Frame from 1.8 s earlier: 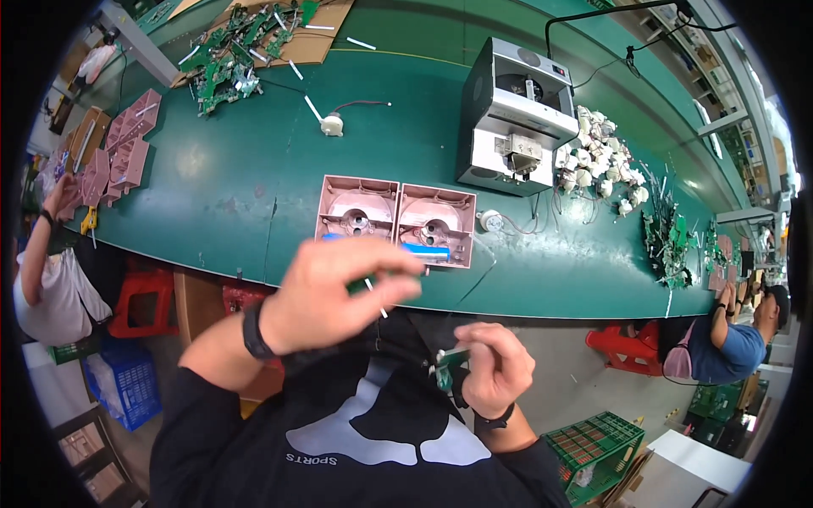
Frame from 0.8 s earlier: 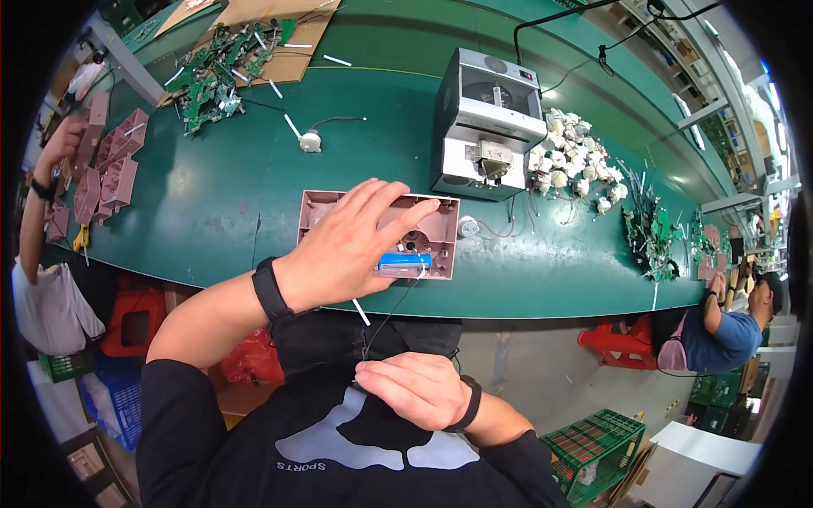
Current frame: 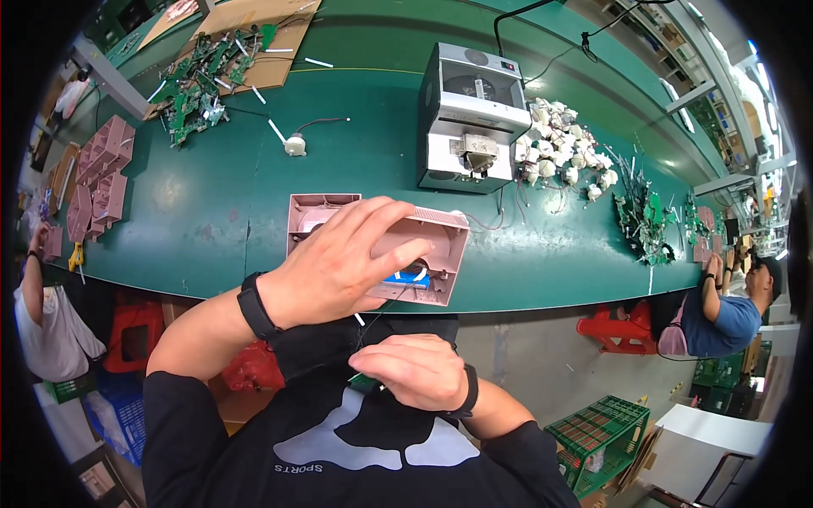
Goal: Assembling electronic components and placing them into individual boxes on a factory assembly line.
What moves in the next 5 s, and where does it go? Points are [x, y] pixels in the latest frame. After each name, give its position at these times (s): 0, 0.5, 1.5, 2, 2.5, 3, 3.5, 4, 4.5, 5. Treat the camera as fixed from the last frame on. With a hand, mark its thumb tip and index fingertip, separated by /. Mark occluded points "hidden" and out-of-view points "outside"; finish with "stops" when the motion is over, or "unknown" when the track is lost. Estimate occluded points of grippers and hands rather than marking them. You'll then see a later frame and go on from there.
pink plastic housing with blue battery: [423, 255] [408, 241] [416, 249] [416, 249] [418, 247] [418, 257] [402, 248] [408, 238] [391, 222] [394, 219]
green circuit board with wires: [363, 380] [385, 405] [360, 383] [442, 356] [426, 340] [426, 332] [397, 313] [403, 292] [390, 272] [390, 272]
left hand: [375, 291]/[423, 244] [380, 274]/[413, 216] [376, 287]/[417, 234] [371, 296]/[404, 253] [374, 302]/[409, 269] [369, 303]/[399, 284] [369, 297]/[397, 273] [382, 282]/[400, 259] [372, 263]/[384, 242] [347, 266]/[358, 216]
right hand: [370, 367]/[360, 358] [399, 412]/[393, 395] [379, 374]/[371, 368] [457, 323]/[464, 317] [452, 306]/[455, 299] [461, 341]/[472, 328] [407, 305]/[405, 296] [415, 299]/[420, 294] [428, 297]/[434, 294] [464, 223]/[467, 204]

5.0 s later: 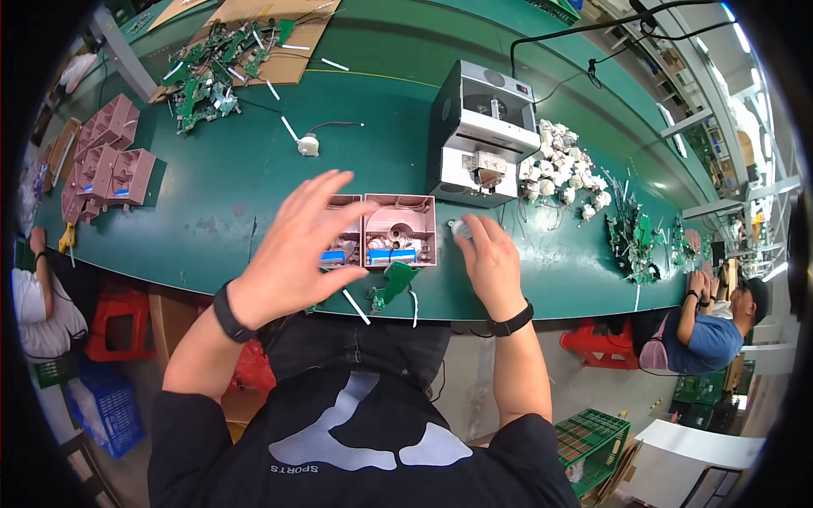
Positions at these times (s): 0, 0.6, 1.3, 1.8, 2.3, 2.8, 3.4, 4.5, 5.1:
small white round motor: [459, 230] [445, 249] [404, 243] [404, 237] [399, 239] [396, 240] stops
small white round motor: [307, 145] [307, 145] [307, 145] [307, 145] [307, 145] [307, 145] [307, 145] [331, 364] [323, 360]
left hand: [353, 269]/[369, 221] [391, 326]/[392, 282] [387, 317]/[401, 280] [386, 318]/[401, 281] [388, 317]/[403, 283] [390, 318]/[405, 283] [389, 336]/[399, 303] [327, 385]/[343, 334] [328, 384]/[357, 336]
right hand: [464, 234]/[468, 215] [454, 259]/[455, 237] [418, 254]/[412, 234] [414, 246]/[409, 226] [409, 245]/[405, 226] [411, 247]/[408, 230] [416, 239]/[409, 230] [336, 378]/[339, 354] [350, 380]/[339, 349]

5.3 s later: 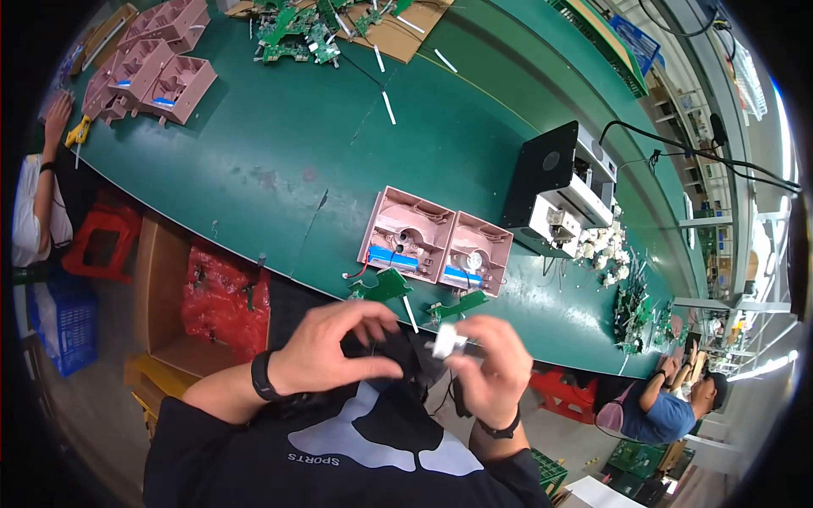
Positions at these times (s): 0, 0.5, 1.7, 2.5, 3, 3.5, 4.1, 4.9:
green circuit board with wires: [384, 287] [384, 287] [384, 287] [400, 286] [404, 289] [396, 286] [366, 291] [366, 291]
small white round motor: [448, 342] [460, 281] [413, 356] [419, 257] [402, 246] [404, 244] [401, 241] [410, 244]
left hand: [387, 372]/[393, 324] [378, 315]/[383, 292] [402, 353]/[418, 338] [382, 309]/[391, 275] [370, 306]/[392, 277] [367, 310]/[385, 277] [393, 247]/[420, 198] [403, 241]/[424, 200]
right hand: [442, 354]/[454, 329] [464, 299]/[476, 274] [402, 377]/[420, 347] [431, 270]/[433, 244] [413, 255]/[414, 237] [426, 258]/[415, 244] [517, 295]/[517, 294] [511, 297]/[511, 301]

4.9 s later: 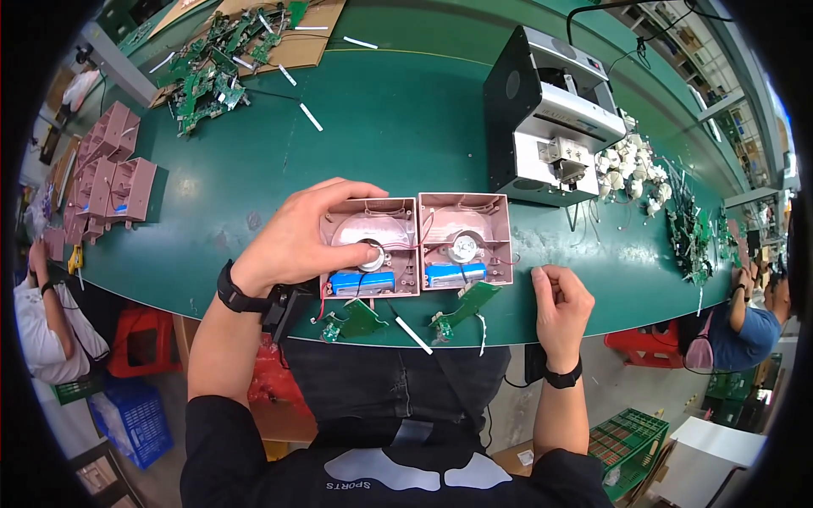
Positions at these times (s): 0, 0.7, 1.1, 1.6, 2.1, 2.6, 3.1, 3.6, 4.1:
black electric screwdriver: hidden hidden hidden hidden hidden hidden hidden [640, 90] [653, 185]
left hand: [368, 255]/[378, 198] [376, 254]/[383, 201] [379, 252]/[381, 200] [375, 252]/[381, 202] [374, 247]/[377, 196] [372, 250]/[380, 197] [351, 226]/[363, 156] [314, 176]/[326, 147] [324, 179]/[332, 154]
right hand: [539, 270]/[541, 274] [358, 349]/[344, 307] [371, 342]/[362, 293] [414, 338]/[422, 290] [510, 254]/[515, 237] [509, 263]/[515, 249] [597, 141]/[598, 113] [649, 107]/[643, 98] [703, 193]/[667, 139]

